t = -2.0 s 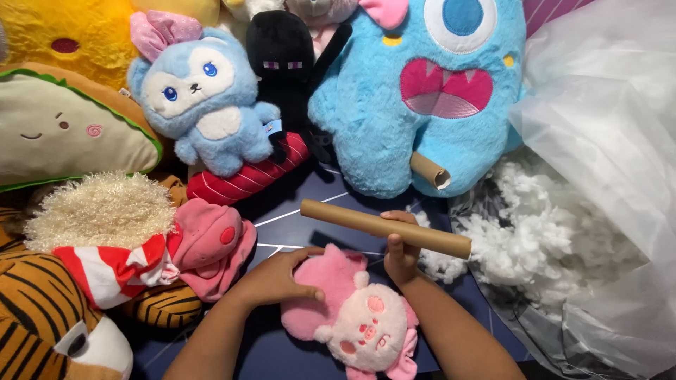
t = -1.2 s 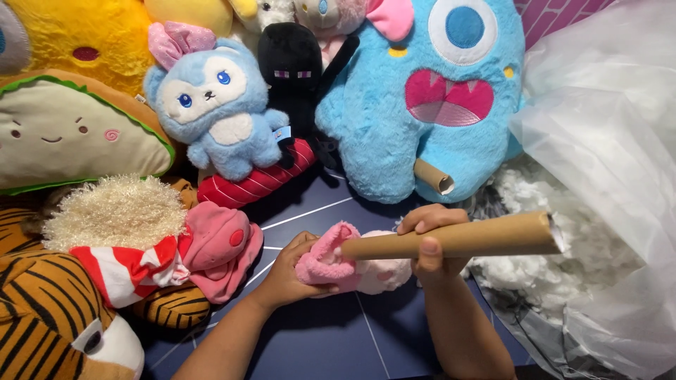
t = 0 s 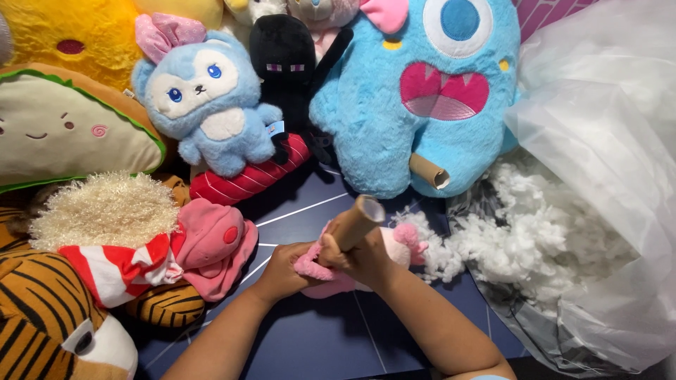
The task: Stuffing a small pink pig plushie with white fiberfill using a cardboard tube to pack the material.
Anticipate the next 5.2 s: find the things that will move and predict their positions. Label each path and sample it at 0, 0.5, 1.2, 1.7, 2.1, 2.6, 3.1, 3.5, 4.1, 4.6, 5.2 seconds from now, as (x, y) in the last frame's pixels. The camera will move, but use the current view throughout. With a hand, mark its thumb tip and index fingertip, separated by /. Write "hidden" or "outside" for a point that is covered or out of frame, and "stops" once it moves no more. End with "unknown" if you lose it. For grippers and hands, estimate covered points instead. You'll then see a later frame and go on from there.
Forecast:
small pink pig plushie: (338, 278) (341, 281) (342, 276) (343, 273) (340, 275) (339, 277) (338, 276) (338, 274) (331, 279) (332, 277) (357, 262)
long cardboard tube: (351, 229) (360, 229) (387, 221) (400, 219) (380, 222) (376, 228) (390, 230) (390, 226) (341, 224) (346, 215) (400, 201)
left hand: (330, 279)/(325, 256) (330, 281)/(326, 260) (321, 263)/(331, 256) (314, 257)/(322, 257) (310, 260)/(309, 262) (306, 264)/(314, 265) (309, 263)/(309, 264) (304, 257)/(302, 261) (305, 256)/(300, 267) (298, 252)/(294, 265) (330, 285)/(326, 231)
right hand: (328, 234)/(333, 236) (334, 232)/(340, 232) (352, 225)/(352, 240) (370, 217)/(371, 219) (347, 224)/(349, 224) (341, 230)/(344, 235) (351, 230)/(355, 236) (349, 227)/(349, 234) (310, 240)/(316, 249) (316, 232)/(316, 234) (366, 216)/(373, 201)

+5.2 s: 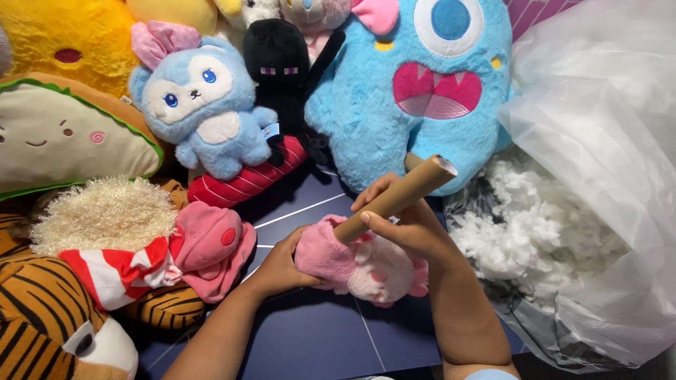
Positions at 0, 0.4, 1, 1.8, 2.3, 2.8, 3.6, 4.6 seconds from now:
small pink pig plushie: (354, 262) (324, 257) (297, 248) (300, 252) (304, 257) (304, 252) (304, 252) (291, 256)
long cardboard tube: (393, 199) (410, 202) (365, 220) (393, 222) (377, 225) (370, 215) (394, 204) (389, 222)
left hand: (327, 285)/(323, 231) (293, 236)/(296, 218) (274, 220)/(278, 212) (281, 219)/(298, 211) (280, 223)/(304, 215) (281, 216)/(301, 206) (283, 226)/(282, 214) (255, 215)/(279, 207)
right hand: (360, 215)/(366, 200) (386, 198)/(394, 195) (349, 211)/(357, 212) (383, 208)/(392, 210) (362, 213)/(368, 215) (364, 203)/(367, 206) (400, 189)/(398, 191) (386, 208)/(390, 210)

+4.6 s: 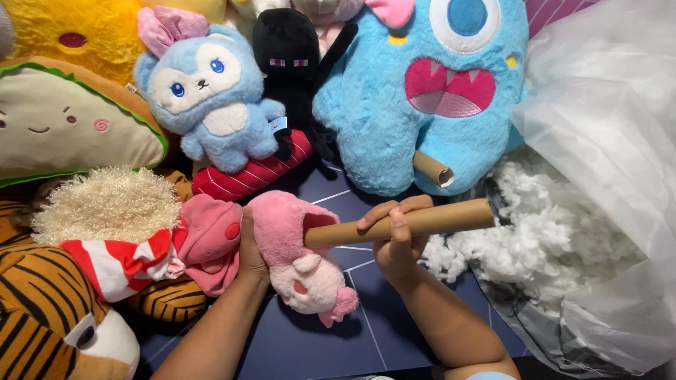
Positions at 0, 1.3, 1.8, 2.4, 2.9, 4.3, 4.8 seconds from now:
small pink pig plushie: (296, 253) (308, 253) (308, 257) (301, 252) (297, 258) (316, 243) (309, 246)
long cardboard tube: (399, 225) (386, 226) (385, 219) (384, 217) (379, 221) (399, 210) (408, 217)
left hand: (260, 211)/(285, 203) (271, 227)/(296, 208) (293, 229)/(297, 214) (279, 217)/(280, 207) (278, 216)/(278, 208) (305, 230)/(297, 211) (297, 230)/(290, 211)
right hand: (398, 210)/(401, 212) (376, 210)/(378, 214) (379, 203)/(380, 206) (374, 203)/(376, 207) (368, 207)/(370, 212) (397, 193)/(396, 199) (406, 200)/(407, 203)

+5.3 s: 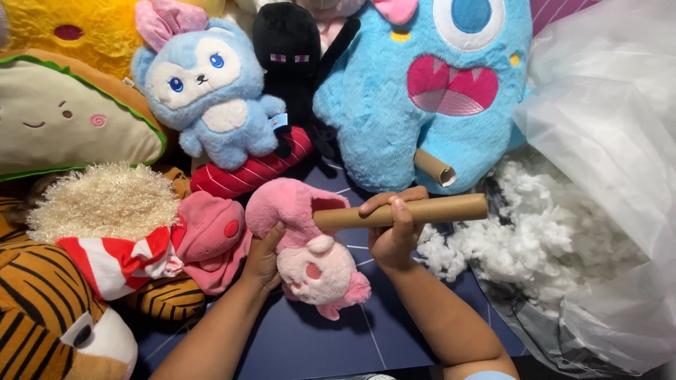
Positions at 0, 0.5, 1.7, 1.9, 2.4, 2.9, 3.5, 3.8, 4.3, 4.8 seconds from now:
small pink pig plushie: (303, 244) (303, 246) (304, 251) (292, 240) (290, 239) (305, 244) (313, 246) (318, 248) (327, 263) (342, 269)
long cardboard tube: (399, 213) (409, 214) (397, 222) (456, 236) (394, 244) (371, 258) (301, 206) stops
handful of white fiberfill: (440, 251) (440, 251) (440, 251) (440, 251) (440, 251) (440, 251) (392, 209) (370, 217) hidden hidden
left hand: (288, 223)/(288, 208) (289, 224)/(286, 206) (290, 222)/(296, 209) (264, 212)/(288, 204) (265, 208)/(289, 204) (290, 210)/(295, 202) (299, 217)/(291, 199) (304, 219)/(295, 200) (323, 239)/(313, 215) (338, 253)/(320, 216)
right hand: (398, 196)/(401, 200) (388, 200)/(391, 206) (384, 206)/(385, 209) (495, 243)/(488, 231) (355, 241)/(358, 233) (351, 255)/(344, 252) (398, 220)/(381, 206) (375, 237)/(364, 227) (352, 258)/(350, 253) (354, 232)/(365, 245)

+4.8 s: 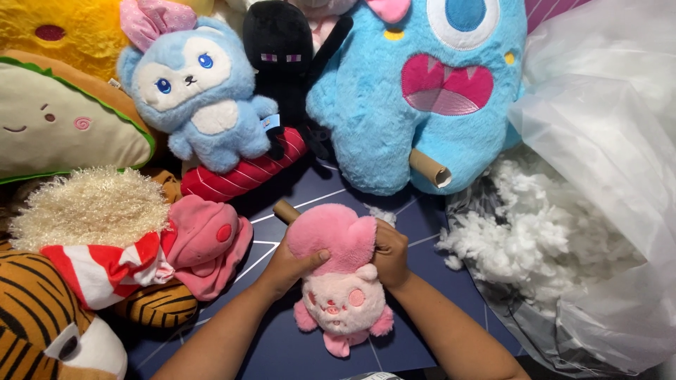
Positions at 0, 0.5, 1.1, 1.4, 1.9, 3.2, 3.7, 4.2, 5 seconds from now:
small pink pig plushie: (338, 272) (344, 277) (341, 271) (334, 289) (332, 296) (345, 278) (347, 286) (342, 276) (341, 283)
small tuft of white fiberfill: (382, 216) (382, 216) (382, 216) (382, 216) (382, 216) (348, 219) (354, 228) (345, 215) (348, 220)
left hand: (333, 256)/(314, 218) (342, 262)/(327, 228) (338, 263)/(314, 220) (305, 247)/(316, 238) (314, 252)/(321, 238) (314, 241)/(317, 227) (319, 240)/(321, 228) (306, 231)/(308, 222) (307, 227)/(309, 222)
right hand: (350, 235)/(361, 247) (357, 243)/(366, 243) (362, 255)/(327, 260) (345, 267)/(342, 269) (340, 281)/(334, 268) (379, 232)/(355, 206) (349, 260)/(355, 260) (365, 254)/(349, 241) (357, 256)/(362, 271)

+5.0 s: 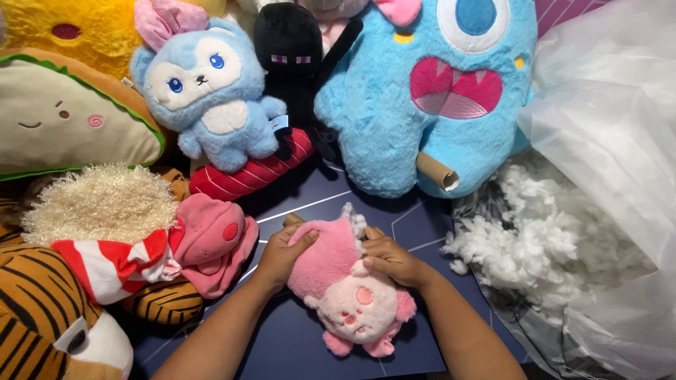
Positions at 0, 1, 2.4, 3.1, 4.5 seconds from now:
small pink pig plushie: (345, 285) (344, 291) (343, 280) (340, 280) (339, 270)
small tuft of white fiberfill: (355, 222) (363, 245) hidden hidden hidden
left hand: (313, 228)/(314, 223) (319, 235)/(321, 233) (311, 228)/(312, 227) (311, 229)/(312, 228) (300, 224)/(298, 223)
right hand: (362, 259)/(367, 274) (357, 250)/(373, 269) (347, 268)/(349, 268) (343, 267)/(351, 245) (358, 241)/(364, 220)

